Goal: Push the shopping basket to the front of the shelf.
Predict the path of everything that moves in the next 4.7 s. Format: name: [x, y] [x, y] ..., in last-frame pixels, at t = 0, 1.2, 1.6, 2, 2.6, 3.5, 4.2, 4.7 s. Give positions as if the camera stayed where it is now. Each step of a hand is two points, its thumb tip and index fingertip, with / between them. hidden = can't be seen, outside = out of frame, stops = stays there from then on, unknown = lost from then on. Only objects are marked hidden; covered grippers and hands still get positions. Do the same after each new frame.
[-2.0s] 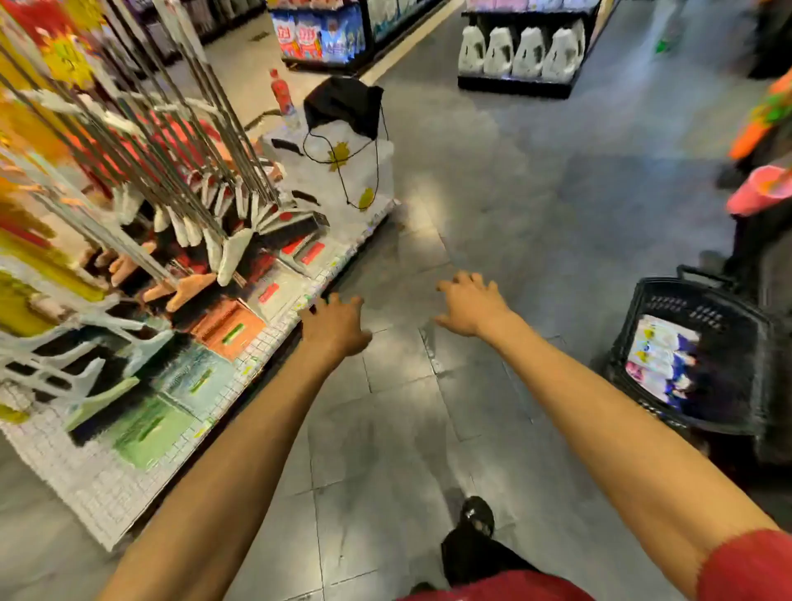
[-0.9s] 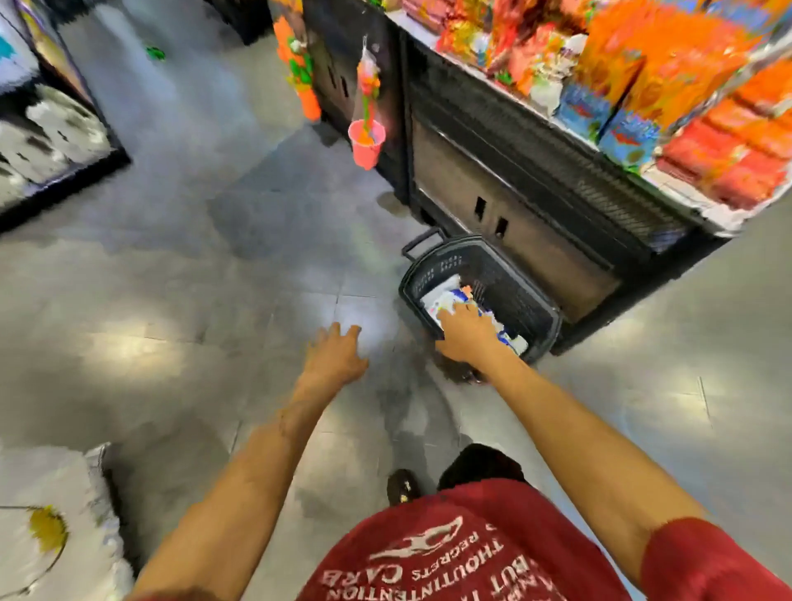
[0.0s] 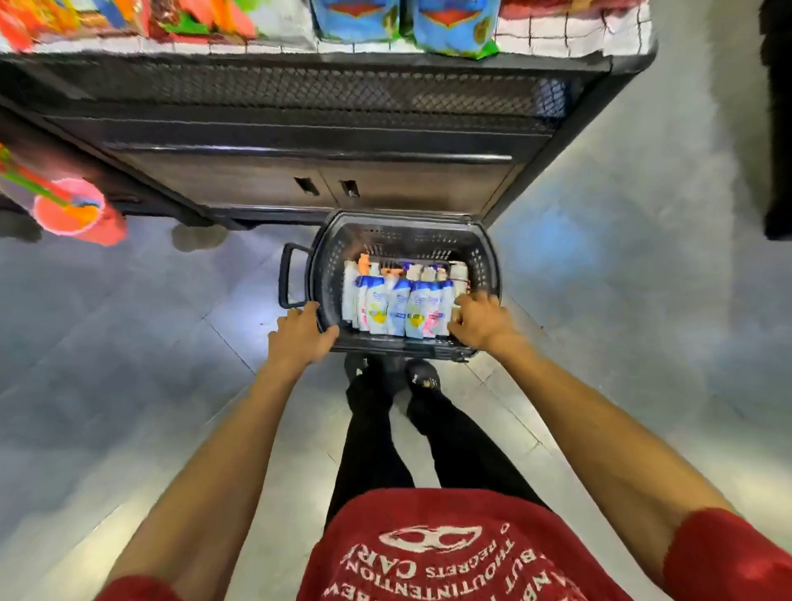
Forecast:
black plastic shopping basket: [402, 285] [401, 281] [399, 290] [395, 307] [330, 348] [45, 373] outside outside
left hand: [336, 328]/[316, 311] [330, 271]/[311, 273] [326, 278]/[311, 277] [308, 312]/[294, 313] [225, 405]/[211, 412] outside outside outside
right hand: [448, 322]/[460, 302] [486, 295]/[500, 299] [486, 305]/[497, 311] [486, 306]/[503, 309] [420, 286]/[444, 283] [67, 245]/[104, 232] outside outside

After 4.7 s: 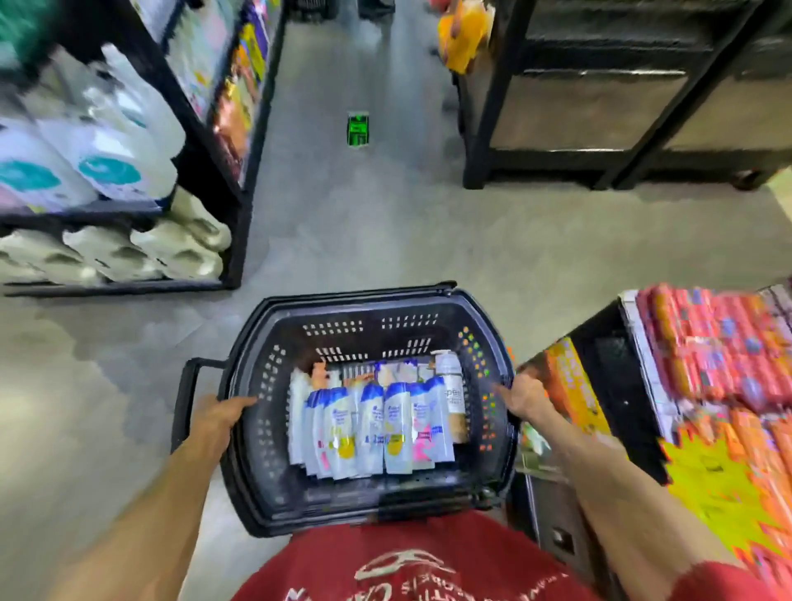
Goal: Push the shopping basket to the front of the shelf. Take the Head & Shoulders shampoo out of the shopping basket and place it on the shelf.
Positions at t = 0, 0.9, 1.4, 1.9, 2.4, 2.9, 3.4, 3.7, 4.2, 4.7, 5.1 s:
black plastic shopping basket: [369, 409] [372, 152] [337, 77] [303, 51] [290, 60] [286, 98] [283, 117] stops
left hand: [262, 385]/[237, 388] [295, 142]/[283, 158] [272, 74]/[263, 90] [260, 60]/[256, 74] [266, 71]/[262, 86] [267, 113]/[269, 125] [268, 132]/[269, 139] [269, 133]/[270, 142] [272, 129]/[271, 139] [269, 86]/[256, 95] [273, 82]/[261, 92]
right hand: [491, 368]/[513, 382] [436, 91]/[449, 101] [378, 10]/[390, 18] outside [293, 1]/[303, 3] [284, 47]/[290, 48] [283, 69]/[289, 69] [284, 71]/[290, 72] [285, 66]/[288, 63] [283, 50]/[278, 53] [287, 64]/[281, 68]

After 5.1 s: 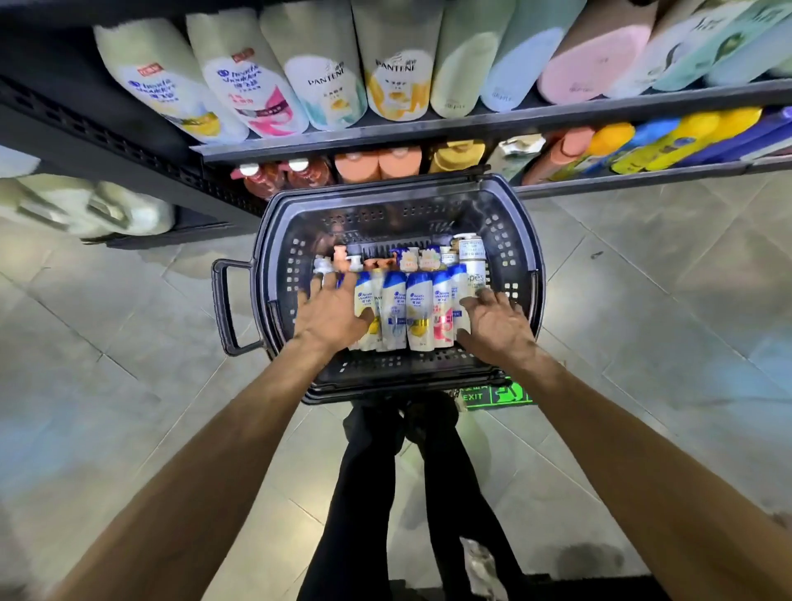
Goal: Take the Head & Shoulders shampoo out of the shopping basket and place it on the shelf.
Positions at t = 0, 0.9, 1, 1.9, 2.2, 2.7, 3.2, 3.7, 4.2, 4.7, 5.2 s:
yellow lemon Head & Shoulders bottle: [420, 312] [420, 312] [420, 312] [420, 312] [426, 297] [352, 263] hidden hidden hidden hidden hidden
yellow lemon Head & Shoulders bottle: [365, 307] [365, 307] [365, 307] [363, 315] [345, 298] [188, 266] hidden hidden hidden hidden hidden
left hand: [369, 311]/[351, 278] [364, 310]/[341, 293] [362, 310]/[338, 295] [371, 312]/[350, 306] [352, 296]/[334, 288] [192, 247]/[166, 222] unknown
right hand: [456, 331]/[465, 304] [414, 315]/[434, 294] [412, 314]/[434, 296] [413, 313]/[439, 308] [417, 298]/[443, 292] [324, 259]/[391, 237] unknown

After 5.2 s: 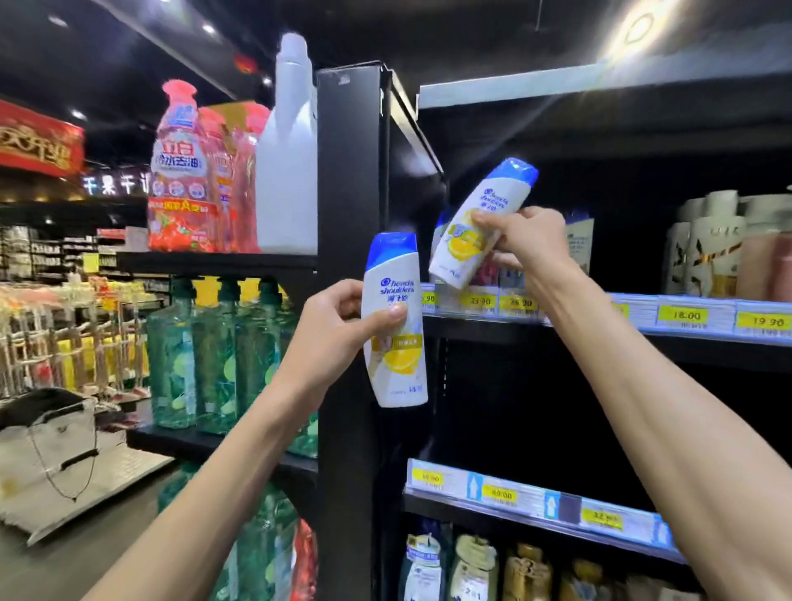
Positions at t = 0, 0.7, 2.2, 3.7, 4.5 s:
yellow lemon Head & Shoulders bottle: [480, 224] [437, 243] [445, 222] hidden hidden
yellow lemon Head & Shoulders bottle: [395, 320] [365, 308] [429, 310] [437, 237] [433, 239]
left hand: [399, 312]/[389, 302] [373, 303]/[369, 290] [435, 303]/[423, 288] [378, 282]/[370, 220] [378, 281]/[369, 221]
right hand: [473, 217]/[488, 220] [426, 253]/[441, 241] [464, 229]/[464, 242] [433, 221]/[453, 213] [431, 223]/[458, 212]

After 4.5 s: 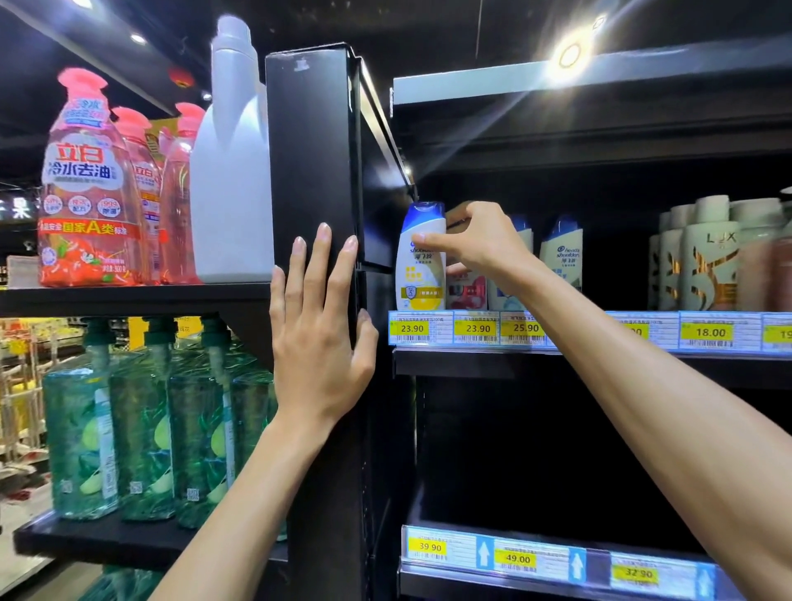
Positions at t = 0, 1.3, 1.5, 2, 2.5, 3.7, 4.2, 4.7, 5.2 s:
left hand: [355, 313]/[341, 239] [443, 377]/[424, 308] [502, 476]/[469, 403] outside outside outside outside outside outside
right hand: [413, 239]/[440, 226] [582, 372]/[574, 317] [667, 483]/[638, 403] outside outside unknown

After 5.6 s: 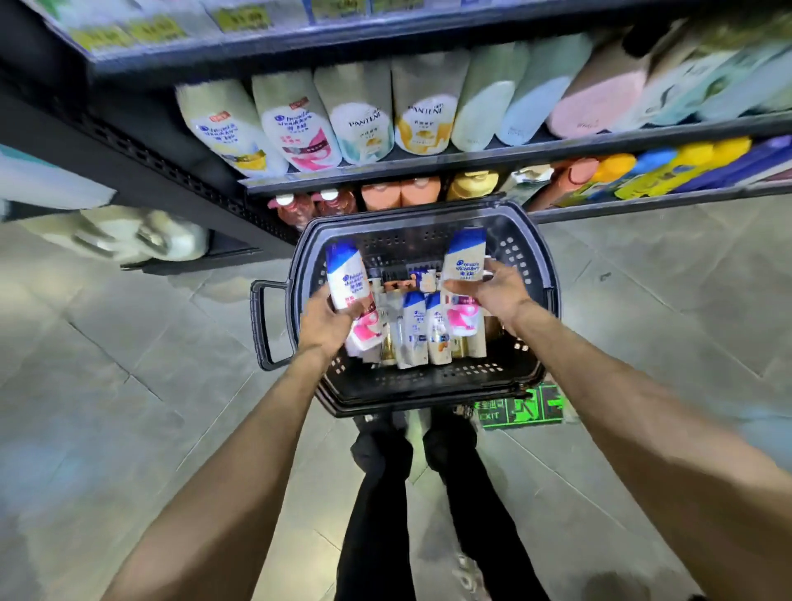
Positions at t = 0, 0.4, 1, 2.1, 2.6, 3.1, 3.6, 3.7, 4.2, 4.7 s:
pink Head & Shoulders bottle: [463, 283] [502, 175] hidden hidden hidden hidden hidden hidden hidden hidden
pink Head & Shoulders bottle: [353, 297] [302, 204] hidden hidden hidden hidden hidden hidden hidden hidden
left hand: [364, 299]/[352, 289] [321, 216]/[309, 194] unknown
right hand: [445, 289]/[454, 271] [470, 199]/[473, 164] unknown

